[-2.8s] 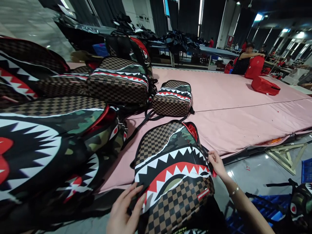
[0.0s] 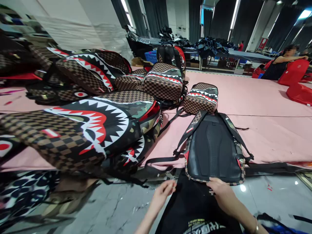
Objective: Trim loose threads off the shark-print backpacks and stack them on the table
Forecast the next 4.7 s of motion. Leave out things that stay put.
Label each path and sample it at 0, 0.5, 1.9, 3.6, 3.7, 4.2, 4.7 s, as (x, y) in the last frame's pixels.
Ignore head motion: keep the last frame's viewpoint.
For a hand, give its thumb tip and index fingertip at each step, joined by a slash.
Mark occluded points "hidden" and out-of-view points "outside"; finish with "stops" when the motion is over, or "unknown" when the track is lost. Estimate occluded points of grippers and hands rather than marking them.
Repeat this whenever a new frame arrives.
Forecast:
checkered shark-print backpack: (214, 150) (215, 149) (217, 157) stops
thread snips with red ribbon: (212, 191) (218, 187) (192, 183) (184, 157) (186, 159) (190, 171) (189, 172)
left hand: (174, 182)/(176, 182) (182, 156)/(182, 150) (181, 181)/(181, 182) (186, 183)/(182, 175) (185, 182)/(183, 175) (183, 182)/(183, 179) (184, 183)/(184, 179)
right hand: (217, 192)/(205, 186) (217, 191)/(214, 185) (197, 190)/(197, 184) (184, 163)/(185, 164) (184, 162)/(185, 161) (195, 172)/(192, 170) (194, 174)/(191, 171)

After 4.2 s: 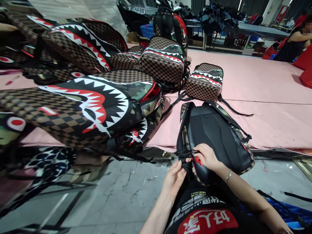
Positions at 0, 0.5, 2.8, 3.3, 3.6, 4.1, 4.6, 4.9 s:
thread snips with red ribbon: (191, 152) (190, 154) (192, 152) (199, 167) (196, 169) (204, 164) (205, 151) (203, 154)
left hand: (184, 162)/(184, 159) (185, 162)/(185, 159) (147, 173)/(152, 169) (191, 171)/(190, 178) (193, 173)/(193, 178) (192, 172)/(195, 174) (195, 175)/(192, 168) (189, 173)/(188, 167)
right hand: (196, 153)/(193, 151) (195, 155)/(192, 153) (189, 154)/(190, 151) (201, 169)/(198, 167) (200, 169)/(197, 172) (203, 166)/(201, 163) (195, 156)/(200, 157) (201, 158)/(200, 153)

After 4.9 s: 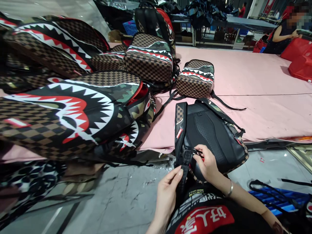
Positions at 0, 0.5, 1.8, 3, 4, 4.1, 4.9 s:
checkered shark-print backpack: (212, 138) (212, 137) (212, 142) (205, 146) (203, 147) (202, 146) (192, 151)
thread snips with red ribbon: (196, 152) (191, 163) (200, 156) (189, 150) (183, 144) (182, 143) (174, 134)
left hand: (183, 172)/(183, 166) (180, 171)/(179, 165) (172, 141)/(172, 139) (181, 155)/(180, 150) (175, 156)/(175, 152) (174, 156)/(175, 152) (162, 159)/(164, 153)
right hand: (195, 156)/(194, 151) (197, 165)/(195, 165) (198, 151)/(197, 151) (186, 149)/(187, 152) (180, 147)/(183, 146) (179, 144)/(182, 144) (173, 135)/(176, 134)

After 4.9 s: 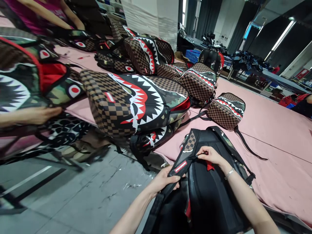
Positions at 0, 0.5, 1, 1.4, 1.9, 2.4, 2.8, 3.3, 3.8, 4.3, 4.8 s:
checkered shark-print backpack: (211, 185) (210, 184) (210, 184) (210, 183) (211, 183) (210, 181) (210, 182) (214, 181) (218, 180) stops
thread snips with red ribbon: (198, 155) (195, 153) (194, 154) (197, 152) (195, 154) (194, 154) (192, 157) (198, 160) (195, 176) (193, 175) (193, 171)
left hand: (181, 178)/(182, 171) (181, 178)/(182, 170) (182, 178)/(183, 170) (183, 177)/(184, 170) (183, 176)/(185, 169) (184, 176)/(185, 169) (186, 176)/(186, 169) (181, 170)/(179, 160) (181, 172)/(175, 170) (181, 170)/(179, 172) (174, 167)/(174, 174)
right hand: (198, 157)/(199, 156) (193, 159)/(194, 157) (191, 160)/(192, 157) (195, 157)/(196, 155) (194, 159)/(194, 156) (194, 159)/(194, 156) (190, 163)/(190, 160) (196, 163)/(196, 161) (196, 181)/(196, 176) (194, 181)/(193, 174) (195, 175)/(194, 171)

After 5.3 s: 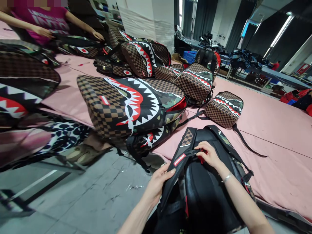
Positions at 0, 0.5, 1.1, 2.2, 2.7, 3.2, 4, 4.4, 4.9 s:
checkered shark-print backpack: (211, 179) (208, 179) (210, 178) (209, 174) (210, 179) (211, 172) (207, 164) (209, 165) (209, 166)
thread snips with red ribbon: (196, 151) (190, 153) (198, 150) (198, 174) (261, 167) (265, 181) (213, 203) (226, 188) (224, 188)
left hand: (178, 171)/(180, 162) (176, 171)/(180, 162) (172, 166)/(168, 154) (188, 169)/(189, 171) (190, 197)/(184, 179) (187, 171)/(181, 163) (211, 187)/(211, 187) (210, 181)/(208, 181) (212, 182)/(211, 184)
right hand: (197, 153)/(195, 150) (189, 156)/(188, 153) (198, 151)/(197, 149) (198, 177)/(199, 175) (255, 166)/(255, 166) (252, 180)/(251, 180) (210, 203)/(207, 207) (228, 191)/(225, 187) (226, 190)/(225, 188)

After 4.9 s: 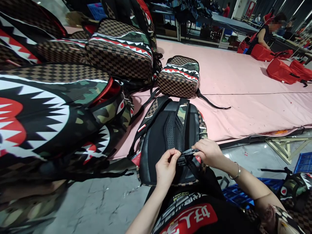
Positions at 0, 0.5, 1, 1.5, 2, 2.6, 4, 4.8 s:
thread snips with red ribbon: (191, 151) (189, 150) (193, 143) (190, 151) (195, 156) (190, 169) (193, 151) (212, 148)
left hand: (178, 153)/(180, 154) (167, 151)/(174, 148) (191, 161)/(187, 150) (181, 153)/(179, 155) (176, 145)/(180, 149) (183, 145)/(177, 149) stops
right hand: (193, 152)/(193, 151) (193, 151)/(192, 149) (195, 146)/(192, 148) (192, 152)/(192, 150) (192, 158)/(192, 156) (189, 170)/(188, 165) (194, 153)/(193, 152) (202, 150)/(205, 155)

